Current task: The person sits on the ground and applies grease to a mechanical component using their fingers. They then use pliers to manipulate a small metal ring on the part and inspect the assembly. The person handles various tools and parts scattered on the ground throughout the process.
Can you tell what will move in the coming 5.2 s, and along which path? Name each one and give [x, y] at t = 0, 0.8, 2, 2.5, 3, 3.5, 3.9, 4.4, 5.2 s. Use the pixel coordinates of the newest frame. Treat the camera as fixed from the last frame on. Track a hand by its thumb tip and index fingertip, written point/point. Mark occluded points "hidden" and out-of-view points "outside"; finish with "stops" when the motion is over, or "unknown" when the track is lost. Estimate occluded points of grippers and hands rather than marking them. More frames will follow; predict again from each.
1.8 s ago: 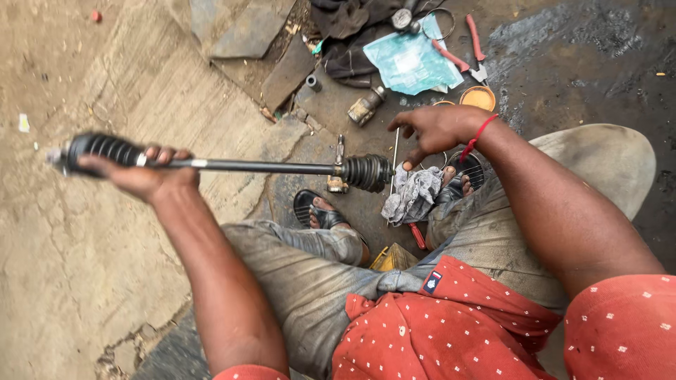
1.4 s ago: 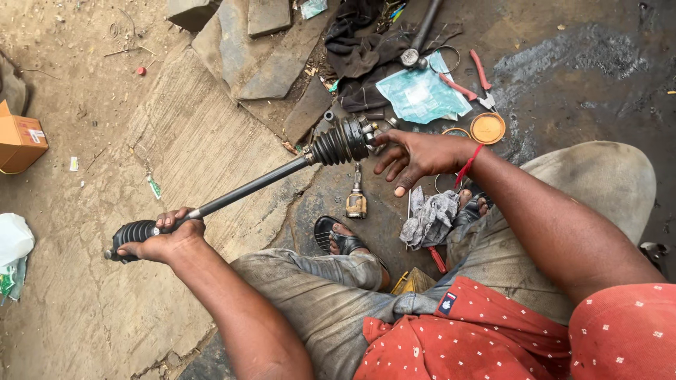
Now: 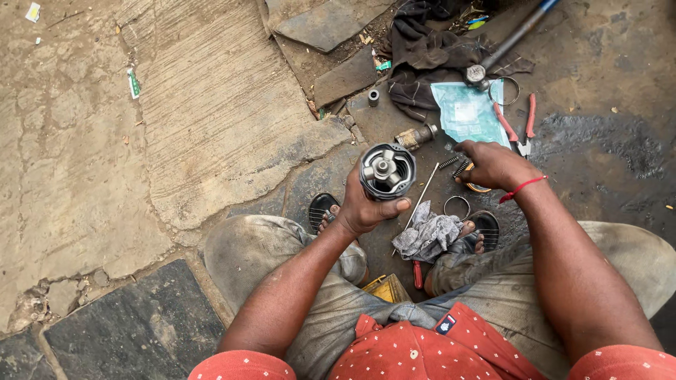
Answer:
black drive axle shaft with rubber boots: [387, 177] [385, 209] [443, 185] [455, 231] [455, 249] [455, 249] [430, 198] [425, 182] [433, 189]
set of steel roller rings: hidden hidden [515, 161] [490, 219] [482, 231] [482, 235] [484, 164] [477, 174] [479, 183]
left hand: [405, 204]/[395, 155] [450, 259]/[471, 243] [461, 219]/[450, 168] [459, 269]/[466, 179] [452, 291]/[471, 181] [452, 290]/[470, 179] [446, 229]/[452, 168] [449, 216]/[431, 148] [453, 224]/[436, 156]
right hand: [459, 180]/[457, 149] [394, 117]/[379, 101] [512, 181]/[493, 147] [496, 246]/[469, 215] [497, 259]/[465, 236] [489, 264]/[454, 239] [480, 191]/[467, 157] [454, 191]/[450, 157] [447, 200]/[454, 168]

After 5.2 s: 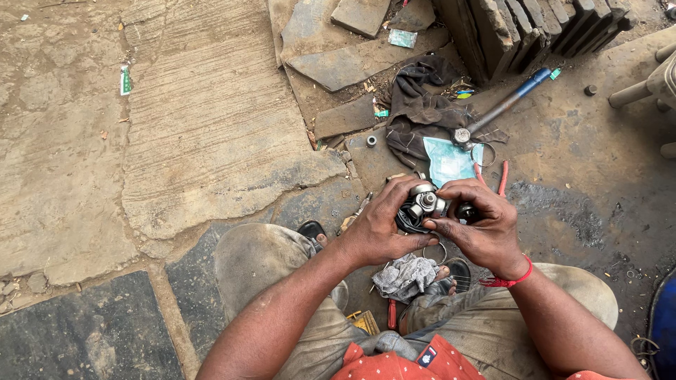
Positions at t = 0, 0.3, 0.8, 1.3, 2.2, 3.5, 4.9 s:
black drive axle shaft with rubber boots: [419, 210] [420, 203] [404, 183] [414, 188] [415, 199] [425, 222] [414, 208]
set of steel roller rings: [458, 210] [460, 186] [442, 185] [421, 184] [419, 197] [433, 222] [418, 204]
left hand: [433, 244]/[425, 181] [438, 237]/[423, 175] [423, 204]/[399, 156] [429, 207]/[404, 161] [439, 227]/[395, 170] [423, 260]/[433, 215] [421, 245]/[420, 187]
right hand: [430, 222]/[439, 195] [454, 207]/[464, 171] [442, 214]/[448, 209] [420, 203]/[422, 192] [411, 240]/[449, 147] [411, 250]/[420, 220] [433, 252]/[429, 162]

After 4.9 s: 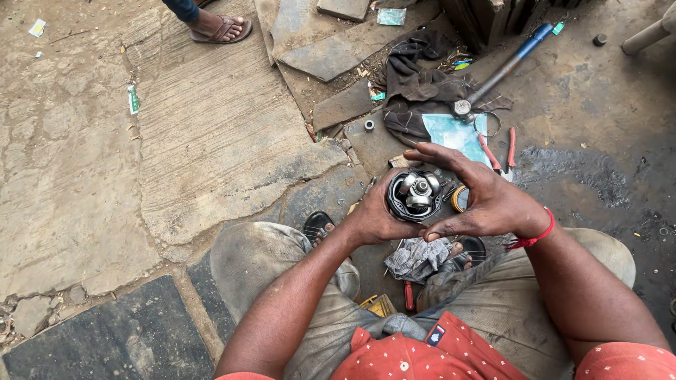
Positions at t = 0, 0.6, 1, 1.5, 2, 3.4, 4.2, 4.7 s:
black drive axle shaft with rubber boots: [415, 195] [425, 193] [419, 194] [422, 202] [422, 194] [409, 232] [409, 204] [386, 207]
set of steel roller rings: [419, 191] [419, 196] [398, 199] [414, 208] [411, 199] hidden hidden hidden
left hand: [425, 233]/[420, 174] [424, 239]/[418, 162] [418, 248]/[407, 153] [421, 247]/[416, 174] [422, 245]/[409, 163] [448, 194]/[425, 180] [427, 202]/[398, 187] [407, 185]/[401, 163]
right hand: [432, 241]/[418, 148] [461, 235]/[437, 150] [480, 153]/[476, 107] [474, 219]/[444, 167] [446, 199]/[428, 154] [361, 268]/[361, 277] [375, 276]/[380, 279] [461, 205]/[469, 186]

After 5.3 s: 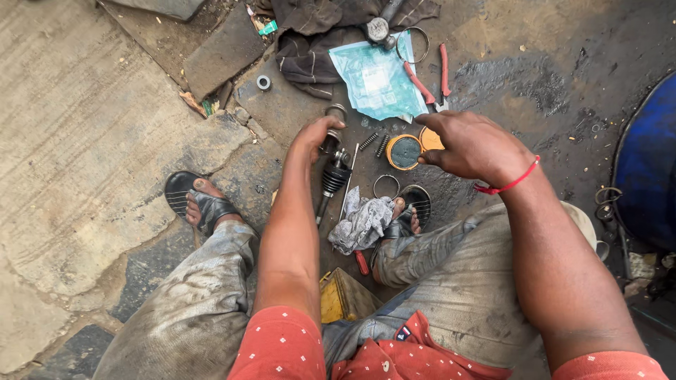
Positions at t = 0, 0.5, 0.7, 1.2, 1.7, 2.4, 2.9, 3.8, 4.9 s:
cylindrical metal joint housing: [333, 127] [226, 157] hidden outside outside outside outside [111, 265] [94, 246]
right hand: [424, 161]/[420, 120] [406, 151]/[412, 128] [399, 162]/[411, 134] [401, 170]/[416, 142] [399, 168]/[402, 154] [399, 165]/[403, 154] [372, 113]/[401, 120] [320, 318]/[243, 183] [251, 306]/[210, 264]

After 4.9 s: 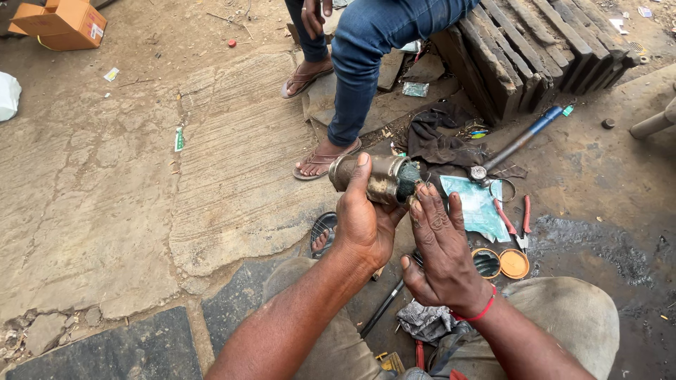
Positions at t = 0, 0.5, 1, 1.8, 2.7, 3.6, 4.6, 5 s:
cylindrical metal joint housing: [375, 177] [377, 173] [365, 161] [379, 159] [367, 168] [366, 173] [354, 180] [355, 175]
left hand: [357, 160]/[383, 162] [371, 163]/[379, 160] [353, 143]/[375, 145] [363, 140]/[387, 133] [353, 159]/[369, 156] [340, 151]/[371, 155] [342, 165]/[362, 161] [361, 178]/[367, 156]
right hand: [407, 255]/[419, 201] [384, 259]/[382, 204] [457, 231]/[459, 214] [470, 243]/[486, 261] [472, 256]/[484, 262] [502, 167]/[461, 198] [374, 261]/[394, 190] [454, 243]/[431, 178]

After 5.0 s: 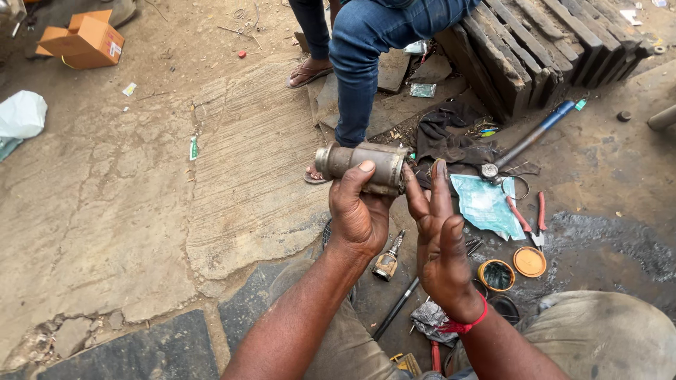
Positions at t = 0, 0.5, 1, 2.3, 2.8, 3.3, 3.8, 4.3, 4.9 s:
cylindrical metal joint housing: [361, 167] [356, 160] [360, 172] [338, 170] [348, 165] [353, 156] [357, 158] [337, 151] [344, 179]
left hand: [366, 168]/[372, 149] [362, 172]/[351, 137] [347, 157]/[357, 151] [322, 155]/[336, 147] [364, 176]/[334, 142] [378, 170]/[347, 126] [350, 133]/[348, 141] [336, 139]/[346, 134] [333, 158]/[344, 158]
right hand: [456, 222]/[435, 166] [516, 204]/[411, 163] [486, 155]/[424, 142] [384, 277]/[376, 211] [500, 187]/[395, 151] [514, 194]/[400, 165] [498, 251]/[508, 246] [477, 266]/[493, 276] [480, 276]/[495, 283]

